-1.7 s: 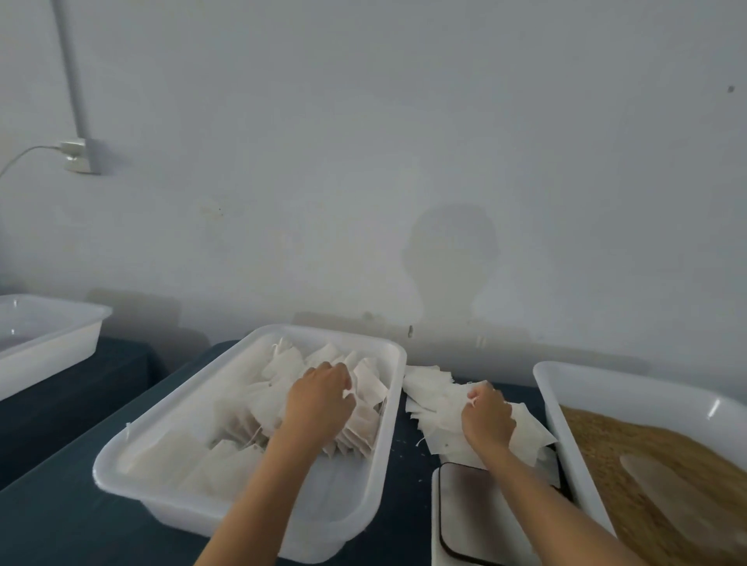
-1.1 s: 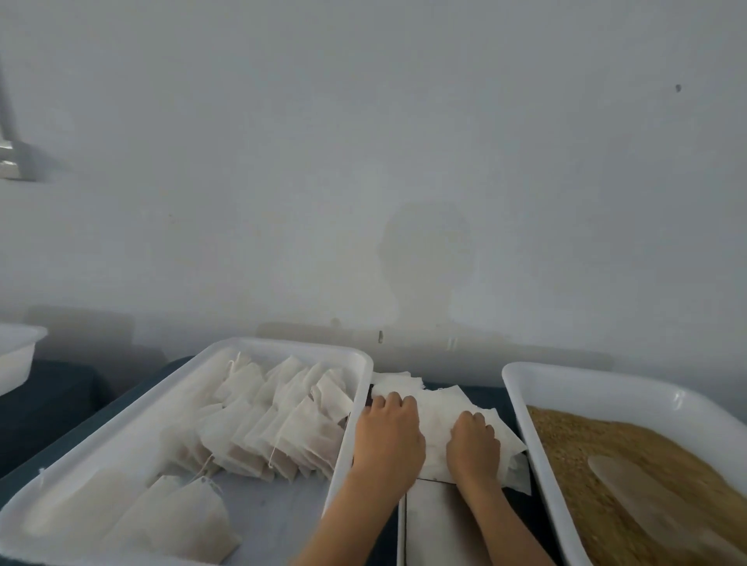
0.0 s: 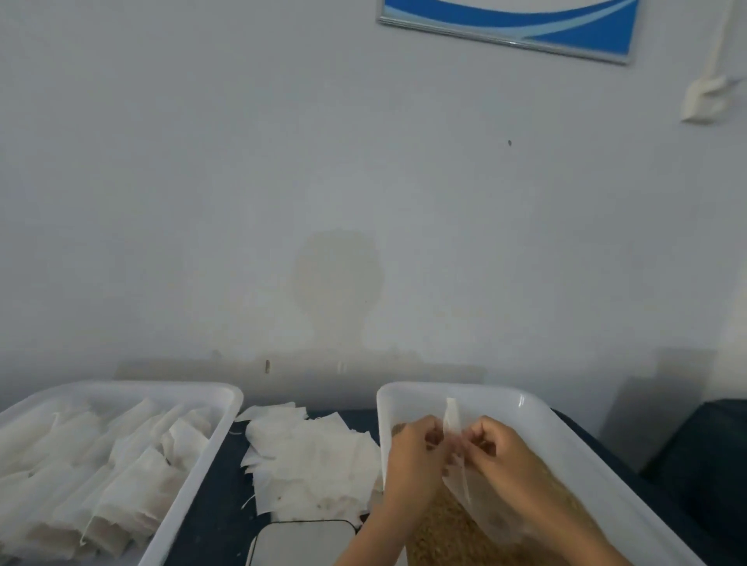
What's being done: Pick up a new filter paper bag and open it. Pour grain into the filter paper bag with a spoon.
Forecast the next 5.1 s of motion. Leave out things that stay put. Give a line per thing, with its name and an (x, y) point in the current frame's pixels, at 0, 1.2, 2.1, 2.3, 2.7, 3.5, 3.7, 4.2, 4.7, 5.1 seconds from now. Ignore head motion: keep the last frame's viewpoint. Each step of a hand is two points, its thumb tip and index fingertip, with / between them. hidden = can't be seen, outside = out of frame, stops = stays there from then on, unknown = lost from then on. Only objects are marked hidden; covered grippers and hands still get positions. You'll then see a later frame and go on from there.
clear plastic scoop: (502, 523) (522, 527) (531, 523) (498, 516) (539, 477) (530, 448) (526, 440) (534, 463) (503, 513) (507, 523)
white filter paper bag: (453, 434) (473, 485) (457, 499) (453, 495) (456, 452) (456, 487) (455, 489) (451, 484) (454, 471) (449, 464)
left hand: (453, 435)/(450, 454) (458, 458)/(458, 464) (442, 445)/(444, 437) (439, 442)/(442, 433) (437, 463)/(458, 445) (464, 473)/(471, 462) (456, 473)/(464, 465) (436, 455)/(447, 452) (429, 438)/(440, 440) (428, 432)/(428, 439)
right hand: (452, 437)/(460, 453) (505, 518)/(524, 494) (546, 513)/(552, 506) (515, 503)/(511, 504) (546, 480)/(557, 483) (544, 445)/(546, 437) (540, 433)/(538, 422) (552, 470)/(561, 477) (502, 509)/(502, 467) (460, 479)/(451, 470)

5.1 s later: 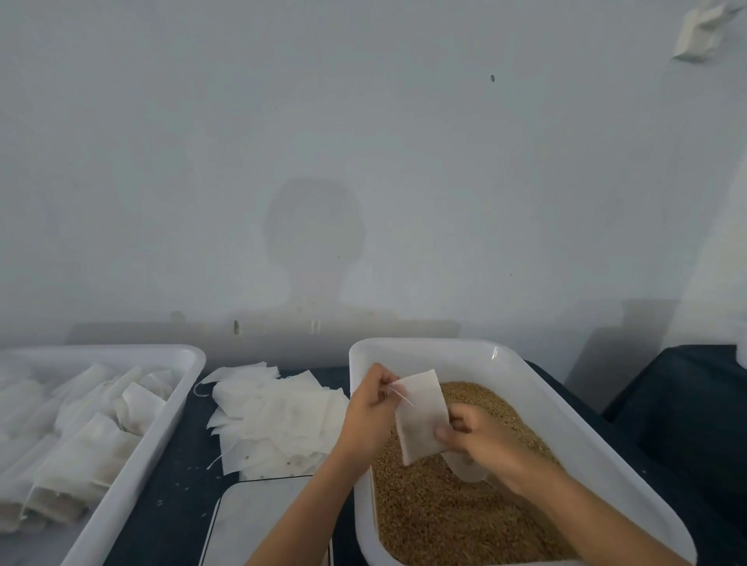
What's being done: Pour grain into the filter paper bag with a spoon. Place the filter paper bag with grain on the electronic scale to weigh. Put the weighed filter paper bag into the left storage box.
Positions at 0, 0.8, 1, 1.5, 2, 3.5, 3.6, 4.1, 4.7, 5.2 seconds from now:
white filter paper bag: (420, 417) (465, 417) (466, 419) (438, 448) (425, 439) (267, 495) (270, 498) (270, 498) (271, 499) (129, 439)
left hand: (399, 386)/(398, 393) (438, 417)/(425, 429) (435, 413)/(425, 425) (450, 410)/(448, 414) (428, 394)/(425, 395) (234, 459)/(230, 445) (225, 464)/(220, 453) (229, 464)/(221, 456) (252, 473)/(234, 450) (86, 413)/(72, 429)
right hand: (430, 431)/(422, 423) (473, 392)/(466, 401) (475, 397)/(474, 412) (438, 435)/(440, 426) (423, 416)/(421, 409) (289, 464)/(294, 451) (298, 461)/(303, 446) (304, 456)/(307, 443) (294, 466)/(296, 448) (162, 389)/(159, 371)

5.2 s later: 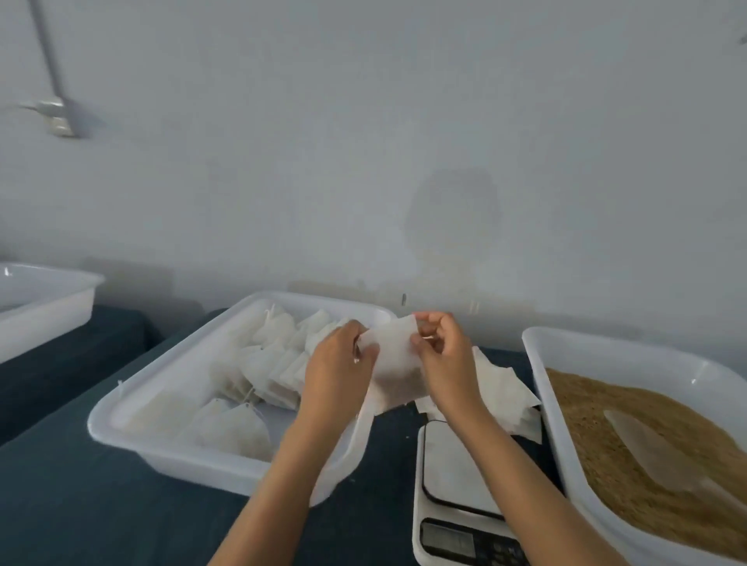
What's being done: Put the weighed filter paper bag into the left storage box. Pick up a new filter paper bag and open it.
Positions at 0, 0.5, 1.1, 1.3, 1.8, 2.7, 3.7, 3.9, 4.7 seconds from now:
white filter paper bag: (393, 362) (266, 418) (255, 432) (255, 432) (255, 432) (255, 432) hidden hidden hidden
white filter paper bag: hidden hidden hidden hidden (457, 367) (591, 368) (649, 439) (648, 442) (651, 425)
left hand: (371, 337)/(365, 345) (237, 417)/(230, 424) (216, 407)/(213, 401) (263, 358)/(260, 357) (324, 355)/(323, 358) (571, 340)/(554, 323) (660, 399)/(659, 424) (673, 408)/(663, 429) (670, 414)/(665, 424)
right hand: (413, 331)/(413, 317) (288, 388)/(278, 392) (299, 349)/(290, 346) (407, 311)/(400, 311) (444, 376)/(454, 365) (617, 337)/(624, 358) (653, 396)/(642, 429) (653, 402)/(640, 429) (654, 410)/(639, 419)

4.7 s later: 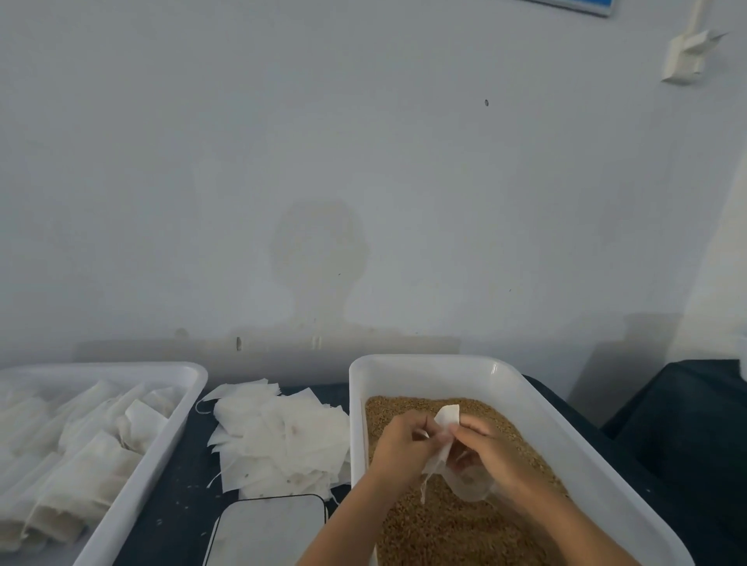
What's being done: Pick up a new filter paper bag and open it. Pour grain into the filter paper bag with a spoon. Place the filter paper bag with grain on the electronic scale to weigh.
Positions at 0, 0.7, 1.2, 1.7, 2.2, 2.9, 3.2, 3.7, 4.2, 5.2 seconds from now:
clear plastic scoop: (475, 487) (475, 487) (475, 488) (504, 471) (479, 491) (512, 437) (507, 426) (511, 432) (485, 482) (437, 510)
white filter paper bag: (440, 446) (454, 447) (434, 463) (405, 408) (417, 414) (437, 463) (437, 462) (436, 461) (421, 442) (282, 486)
left hand: (452, 432)/(446, 445) (449, 435)/(448, 435) (431, 418)/(429, 423) (398, 399)/(399, 405) (398, 416)/(412, 406) (441, 450)/(444, 445) (440, 451)/(442, 447) (427, 438)/(432, 444) (413, 416)/(418, 425) (281, 466)/(263, 487)
right hand: (445, 428)/(433, 441) (452, 432)/(453, 458) (478, 518)/(493, 455) (533, 454)/(520, 452) (503, 494)/(493, 486) (549, 429)/(536, 427) (543, 413)/(538, 415) (547, 429)/(543, 426) (506, 494)/(506, 460) (297, 452)/(307, 478)

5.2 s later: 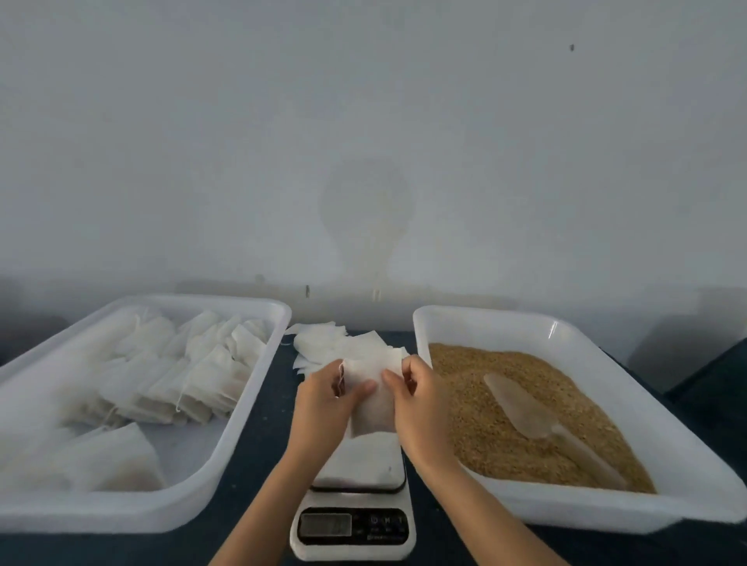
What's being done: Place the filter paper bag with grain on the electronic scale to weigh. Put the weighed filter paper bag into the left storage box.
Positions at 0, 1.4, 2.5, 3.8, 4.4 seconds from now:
white filter paper bag: (372, 394) (356, 423) (305, 366) (94, 462) (108, 459)
left hand: (371, 379)/(357, 393) (293, 412)/(301, 407) (306, 365)/(291, 361) (87, 470)/(83, 454) (149, 403)/(158, 398)
right hand: (384, 369)/(395, 389) (391, 402)/(384, 397) (327, 344)/(326, 356) (134, 460)/(127, 471) (355, 351)/(369, 339)

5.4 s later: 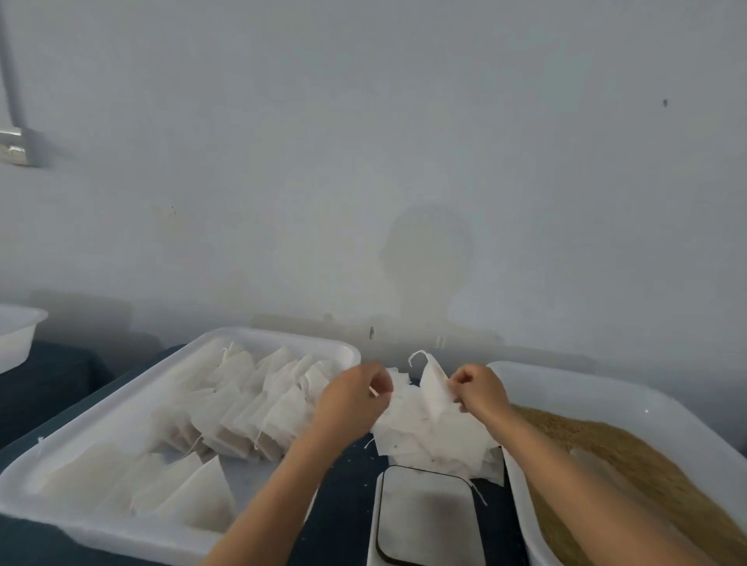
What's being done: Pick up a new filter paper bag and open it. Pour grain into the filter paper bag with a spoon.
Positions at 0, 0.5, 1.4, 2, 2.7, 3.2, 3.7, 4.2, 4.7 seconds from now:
clear plastic scoop: (595, 467) (595, 467) (595, 467) (655, 519) (686, 524) (654, 549) (696, 526) (618, 537) (689, 489)
white filter paper bag: (435, 387) (534, 409) (604, 459) (593, 445) (567, 412) (575, 433) (576, 443) stops
left hand: (385, 388)/(390, 389) (538, 393)/(526, 412) (585, 445)/(585, 439) (595, 436)/(595, 443) (574, 421)/(580, 419) (561, 440)/(580, 437) (566, 440)/(579, 441) (572, 436)/(578, 440) (567, 439)/(572, 441)
right hand: (458, 385)/(453, 390) (540, 410)/(538, 424) (607, 443)/(625, 463) (626, 453)/(655, 462) (684, 495)/(680, 499) (668, 546)/(647, 534) (719, 527)/(710, 523) (641, 519)/(612, 510) (713, 499)/(701, 489)

